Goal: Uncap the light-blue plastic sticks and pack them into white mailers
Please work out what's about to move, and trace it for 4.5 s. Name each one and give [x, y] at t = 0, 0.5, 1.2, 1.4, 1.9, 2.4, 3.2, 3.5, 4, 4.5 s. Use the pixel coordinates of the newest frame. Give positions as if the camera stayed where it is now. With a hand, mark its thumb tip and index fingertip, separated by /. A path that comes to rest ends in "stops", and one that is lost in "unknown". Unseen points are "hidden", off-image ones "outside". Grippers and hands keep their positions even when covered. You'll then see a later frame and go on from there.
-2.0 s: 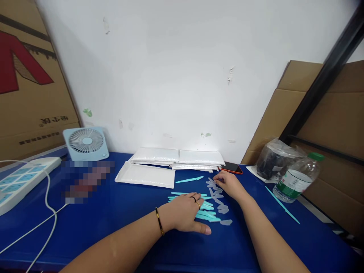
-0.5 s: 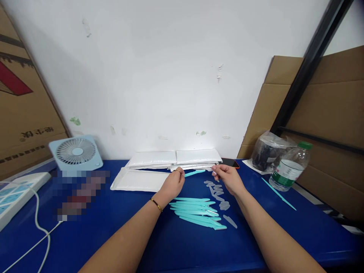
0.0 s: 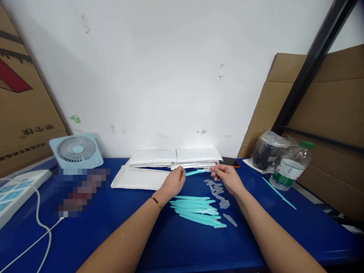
light-blue plastic stick: [193, 173] [169, 176] [158, 180] [158, 180] [158, 180] [158, 180] [158, 180] [158, 180] hidden hidden
light-blue plastic stick: hidden hidden [189, 176] [190, 176] [189, 175] [191, 178] [181, 179] [173, 181] hidden hidden
left hand: [184, 173]/[185, 177] [164, 175]/[164, 175] [183, 179]/[183, 180] [182, 177]/[183, 178] [182, 177]/[182, 178] [183, 178]/[183, 179] [175, 178]/[175, 179] [192, 195]/[191, 192] [182, 179]/[181, 180] [185, 180]/[184, 181]
right hand: [212, 168]/[211, 173] [216, 175]/[218, 176] [215, 170]/[214, 169] [215, 169]/[213, 169] [214, 171]/[212, 171] [207, 175]/[205, 176] [210, 174]/[206, 171] [213, 183]/[213, 183] [213, 178]/[213, 178] [204, 180]/[204, 181]

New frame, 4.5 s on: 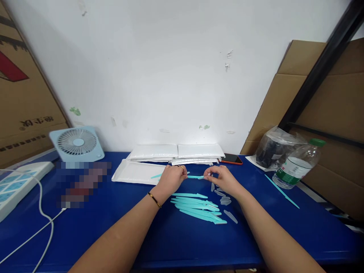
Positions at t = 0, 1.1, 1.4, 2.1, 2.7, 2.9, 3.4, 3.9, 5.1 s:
left hand: [187, 175]/[185, 176] [188, 181]/[187, 182] [186, 180]/[186, 181] [195, 193]/[193, 190] [187, 182]/[184, 184] [188, 182]/[186, 183] [193, 196]/[191, 195] [188, 180]/[188, 182] [189, 188]/[188, 190]
right hand: [205, 177]/[205, 177] [206, 181]/[204, 180] [208, 180]/[206, 179] [214, 185]/[212, 184] [212, 183]/[214, 183] [209, 184]/[210, 184] [223, 184]/[223, 182] [215, 178]/[216, 179] [218, 185]/[217, 184]

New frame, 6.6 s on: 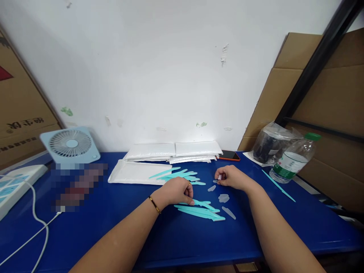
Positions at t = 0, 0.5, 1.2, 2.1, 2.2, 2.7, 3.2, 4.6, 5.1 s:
left hand: [194, 204]/[190, 199] [190, 181]/[188, 181] [187, 179]/[186, 177] [190, 194]/[189, 193] [190, 193]/[190, 192] [199, 204]/[196, 200] [194, 197]/[192, 195] [192, 190]/[191, 190] [197, 203]/[194, 201]
right hand: [219, 183]/[217, 181] [213, 175]/[209, 174] [205, 179]/[202, 177] [211, 188]/[210, 187] [209, 188]/[207, 188] [220, 193]/[218, 191] [218, 190]/[217, 188] [204, 191]/[206, 189] [225, 197]/[222, 194]

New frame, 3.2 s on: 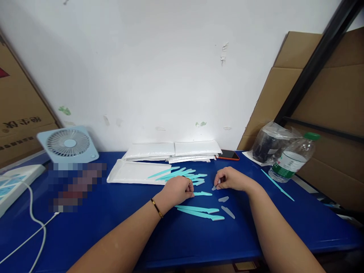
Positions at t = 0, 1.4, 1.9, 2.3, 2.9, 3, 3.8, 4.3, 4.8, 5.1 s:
bunch of light-blue plastic sticks: [182, 174] [182, 174] [182, 174] [182, 174] [182, 174] [182, 174] [182, 174] [182, 174] [188, 181] [191, 185]
light-blue plastic stick: [201, 215] [201, 215] [201, 215] [201, 215] [201, 215] [201, 215] [199, 198] [199, 196] [192, 192] hidden
left hand: [193, 197]/[191, 195] [191, 189]/[191, 189] [197, 202]/[194, 200] [192, 192]/[190, 195] [195, 192]/[193, 189] [200, 207]/[197, 197] [193, 199]/[191, 198] [192, 196]/[192, 197] [185, 178]/[172, 163] [192, 191]/[183, 172]
right hand: [217, 189]/[216, 187] [204, 190]/[205, 188] [224, 197]/[222, 193] [219, 191]/[219, 190] [213, 191]/[213, 188] [222, 199]/[220, 194] [223, 203]/[222, 199] [215, 197]/[215, 196] [214, 200]/[205, 174] [204, 193]/[201, 176]

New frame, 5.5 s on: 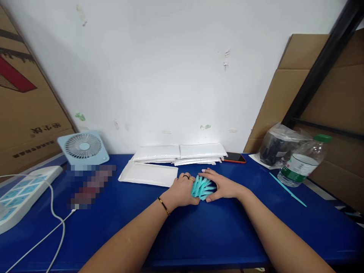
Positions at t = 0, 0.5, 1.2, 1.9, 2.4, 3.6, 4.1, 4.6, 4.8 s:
bunch of light-blue plastic sticks: [202, 188] [185, 193] [192, 211] [180, 197] [193, 221] [238, 248] hidden [265, 223] [254, 213]
white bubble mailer: [148, 174] [148, 174] [148, 174] [148, 174] [148, 174] [148, 174] [148, 174] [172, 205] [180, 224]
left hand: [200, 202]/[197, 182] [193, 206]/[192, 184] [192, 209]/[194, 198] [189, 179]/[180, 185] [197, 196]/[198, 198] [219, 219]/[216, 218] outside/[223, 265] [175, 243]/[175, 220] [177, 260]/[172, 221]
right hand: [210, 200]/[201, 173] [205, 198]/[191, 182] [204, 192]/[197, 188] [213, 233]/[191, 207] [219, 207]/[213, 191] [212, 194]/[210, 192] [236, 235]/[237, 246] [231, 179]/[233, 193] [229, 175]/[233, 190]

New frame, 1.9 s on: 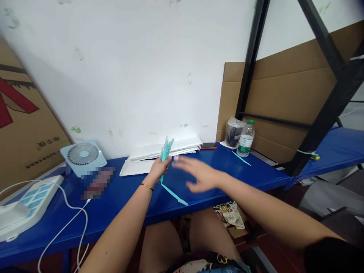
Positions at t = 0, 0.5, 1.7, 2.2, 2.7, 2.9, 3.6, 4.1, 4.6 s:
bunch of light-blue plastic sticks: [166, 155] [170, 161] [192, 165] [200, 163] [203, 157] [202, 156] [204, 157] [201, 142] [181, 138]
white bubble mailer: [139, 168] [139, 168] [139, 168] [139, 168] [165, 180] [172, 190] [175, 180] [178, 168] [181, 166]
left hand: [173, 156]/[168, 163] [178, 163]/[180, 168] [194, 176]/[192, 176] [199, 193]/[195, 193] [169, 192]/[168, 185] [171, 200]/[166, 187] [174, 188]/[177, 171] [180, 175]/[177, 159] [185, 169]/[174, 153]
right hand: [188, 178]/[174, 165] [190, 164]/[186, 158] [186, 159]/[186, 161] [193, 166]/[196, 173] [197, 152]/[200, 160] [197, 150]/[201, 159] [201, 149]/[200, 159] [195, 137]/[189, 144] [171, 148]/[170, 147]

